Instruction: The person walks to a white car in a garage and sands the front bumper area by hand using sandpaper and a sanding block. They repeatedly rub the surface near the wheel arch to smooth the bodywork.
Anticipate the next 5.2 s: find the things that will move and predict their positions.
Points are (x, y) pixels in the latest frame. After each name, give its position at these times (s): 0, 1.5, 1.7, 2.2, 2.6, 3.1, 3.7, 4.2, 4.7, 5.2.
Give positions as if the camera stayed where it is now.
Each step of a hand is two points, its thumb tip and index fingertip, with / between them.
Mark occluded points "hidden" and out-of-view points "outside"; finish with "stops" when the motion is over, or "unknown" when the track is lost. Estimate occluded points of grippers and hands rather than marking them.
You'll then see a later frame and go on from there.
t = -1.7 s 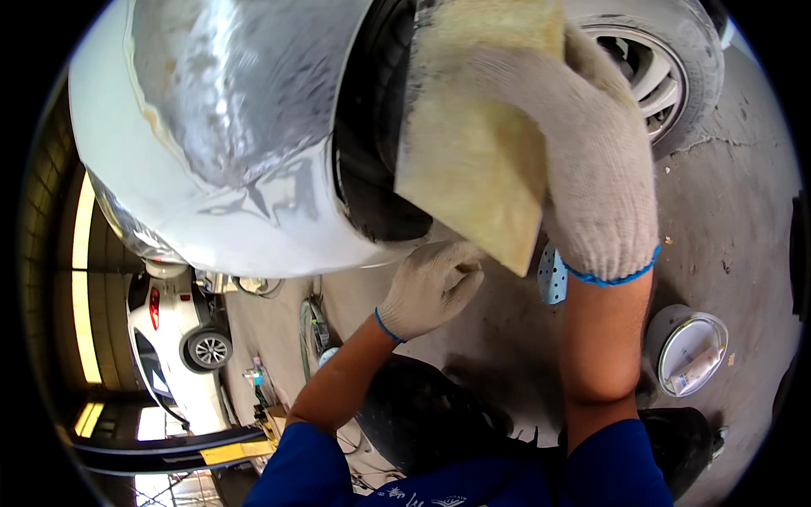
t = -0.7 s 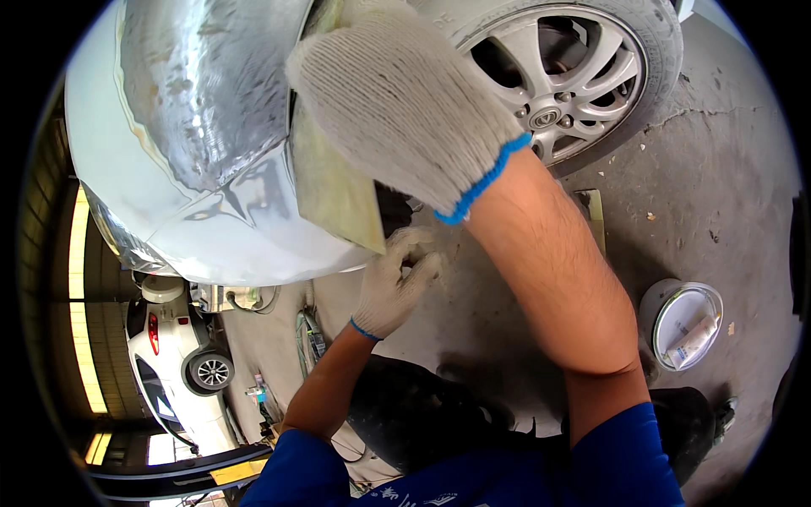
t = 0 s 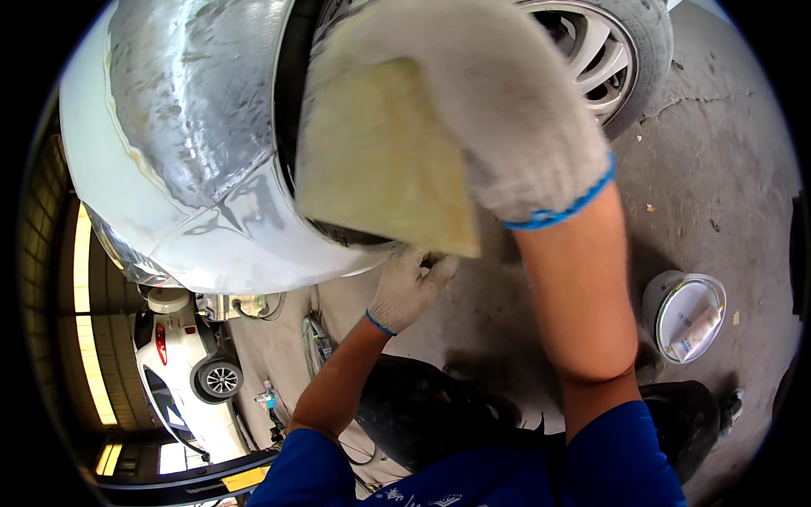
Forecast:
yellowish rectangular putty scraper blade: (378, 152) (370, 165) (376, 169) (362, 131) (346, 141) (331, 149) (340, 161) (516, 119) (292, 102) (279, 178)
left hand: (453, 260)/(450, 246) (432, 251)/(428, 228) (354, 207)/(376, 170) (389, 161)/(360, 108) (350, 154)/(352, 101) (299, 169)/(307, 120) (333, 173)/(350, 150) (392, 155)/(406, 153) (333, 160)/(344, 106) (320, 156)/(321, 118)
right hand: (358, 78)/(362, 80) (352, 140)/(348, 78) (367, 183)/(367, 119) (362, 172)/(325, 101) (361, 187)/(316, 137) (359, 170)/(317, 142) (354, 169)/(330, 121) (523, 151)/(510, 67) (330, 163)/(354, 82) (308, 149)/(277, 120)

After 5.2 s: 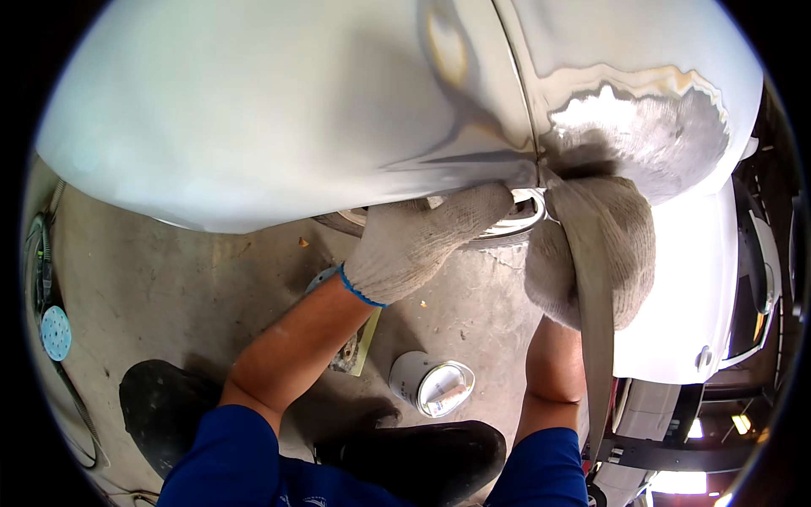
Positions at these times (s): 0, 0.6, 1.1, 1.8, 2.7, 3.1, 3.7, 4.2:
yellowish rectangular putty scraper blade: (593, 279) (634, 266) (644, 270) (656, 266) (640, 270) (635, 271) (618, 273) (653, 271)
left hand: (505, 204)/(505, 161) (477, 208)/(495, 159) (506, 203)/(501, 162) (511, 208)/(514, 172) (480, 213)/(500, 172) (511, 224)/(507, 184) (487, 201)/(498, 162) (495, 193)/(496, 157)
right hand: (547, 225)/(562, 181) (555, 209)/(565, 195) (554, 214)/(560, 172) (588, 213)/(586, 195) (552, 205)/(565, 186) (587, 202)/(588, 185) (568, 203)/(578, 191) (576, 220)/(581, 197)

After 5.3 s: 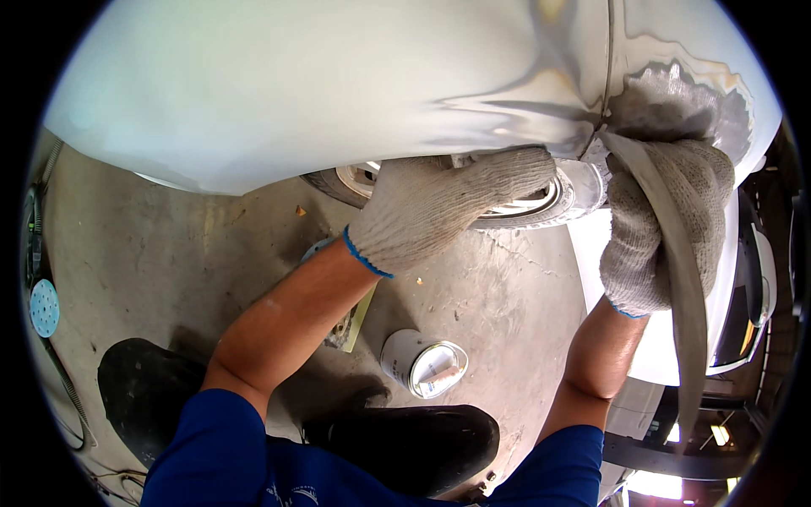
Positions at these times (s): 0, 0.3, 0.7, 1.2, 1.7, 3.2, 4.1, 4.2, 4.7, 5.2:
yellowish rectangular putty scraper blade: (678, 247) (698, 255) (684, 250) (669, 256) (640, 269) (681, 256) (688, 250) (691, 248) (608, 243) (570, 292)
left hand: (524, 186)/(527, 147) (531, 192)/(531, 160) (523, 189)/(527, 154) (517, 191)/(524, 148) (505, 177)/(513, 131) (524, 168)/(531, 134) (517, 170)/(527, 141) (523, 171)/(530, 142) (518, 165)/(522, 138) (566, 163)/(562, 140)
right hand: (611, 169)/(623, 133) (644, 176)/(638, 146) (618, 184)/(638, 151) (607, 173)/(620, 153) (585, 189)/(600, 170) (609, 167)/(622, 136) (611, 147)/(627, 121) (615, 151)/(631, 125) (584, 179)/(594, 161) (521, 263)/(529, 254)

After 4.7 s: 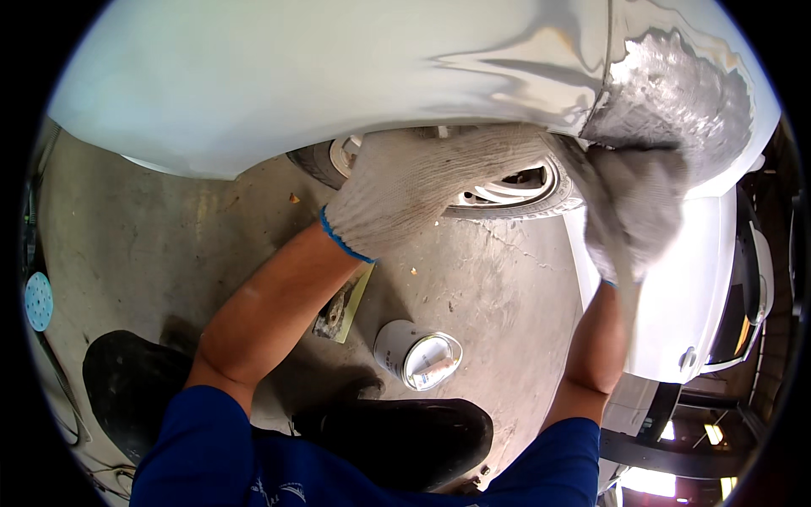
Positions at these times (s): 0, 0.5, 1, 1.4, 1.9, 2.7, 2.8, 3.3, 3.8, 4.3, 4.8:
yellowish rectangular putty scraper blade: (608, 228) (569, 279) (564, 275) (560, 277) (550, 272) (588, 271) (583, 246) (590, 258) (618, 205) (594, 210) (607, 223)
left hand: (516, 144)/(520, 118) (566, 142)/(562, 121) (569, 180)/(565, 154) (562, 136)/(554, 132) (541, 130)/(538, 112) (547, 250)/(542, 231) (544, 238)/(539, 222) (561, 179)/(558, 147) (518, 135)/(530, 94) (488, 109)/(512, 84) (468, 86)/(495, 87)
right hand: (583, 163)/(594, 144) (518, 249)/(527, 240) (503, 275)/(513, 245) (498, 278)/(512, 247) (492, 278)/(507, 244) (561, 278)/(581, 250) (603, 281)/(623, 254) (555, 263)/(572, 232) (604, 210)/(615, 168) (591, 213)/(594, 189) (589, 229)/(603, 200)

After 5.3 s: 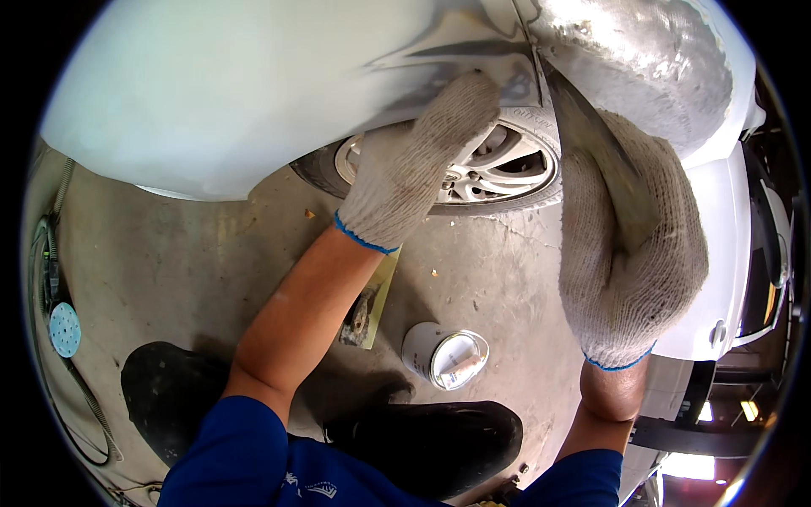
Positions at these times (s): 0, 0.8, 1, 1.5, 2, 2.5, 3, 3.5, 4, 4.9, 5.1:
yellowish rectangular putty scraper blade: (602, 158) (560, 226) (564, 223) (564, 227) (575, 229) (573, 175) (552, 161) (553, 147) stops
left hand: (454, 87)/(460, 84) (541, 124)/(523, 104) (530, 132)/(512, 97) (526, 129)/(523, 126) (547, 176)/(554, 159) (537, 153)/(523, 132) (480, 153)/(502, 105) (461, 147)/(496, 77) (454, 149)/(486, 76) (466, 145)/(493, 70) (461, 144)/(491, 67)
right hand: (575, 192)/(584, 143) (548, 228)/(551, 211) (554, 228)/(556, 207) (557, 222)/(556, 196) (572, 218)/(577, 185) (572, 166)/(582, 122) (536, 170)/(558, 112) (527, 188)/(576, 106) (540, 172)/(557, 98) (531, 175)/(567, 97) (531, 166)/(565, 91)

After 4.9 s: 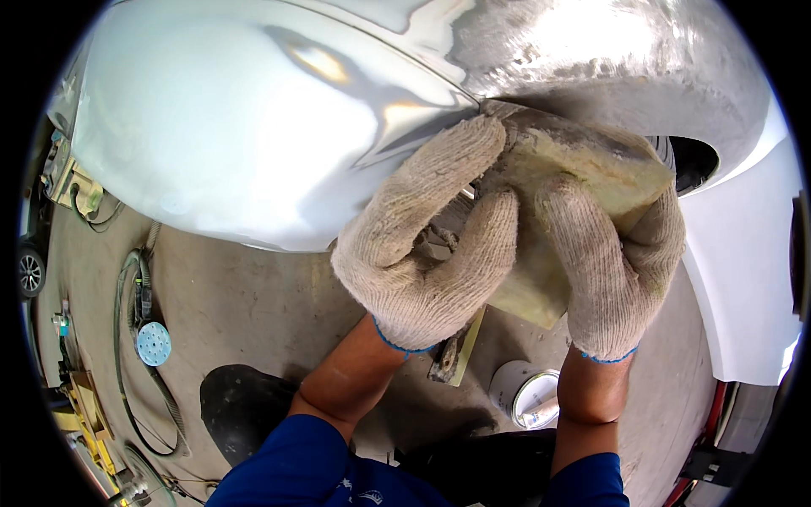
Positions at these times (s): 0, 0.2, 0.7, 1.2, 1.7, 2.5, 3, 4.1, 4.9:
yellowish rectangular putty scraper blade: (560, 190) (559, 188) (565, 192) (573, 194) (605, 199) (620, 196) (627, 206) (635, 182) (655, 186)
left hand: (480, 205)/(476, 128) (475, 205)/(472, 125) (479, 207)/(478, 131) (485, 208)/(482, 136) (505, 217)/(490, 136) (504, 215)/(491, 133) (508, 216)/(503, 146) (509, 196)/(500, 118) (522, 202)/(505, 113)
right hand: (540, 231)/(573, 128) (537, 222)/(570, 122) (537, 215)/(571, 120) (551, 216)/(581, 127) (600, 196)/(651, 129) (618, 185)/(692, 126) (631, 196)/(714, 143) (631, 134)/(659, 69) (608, 138)/(591, 50)

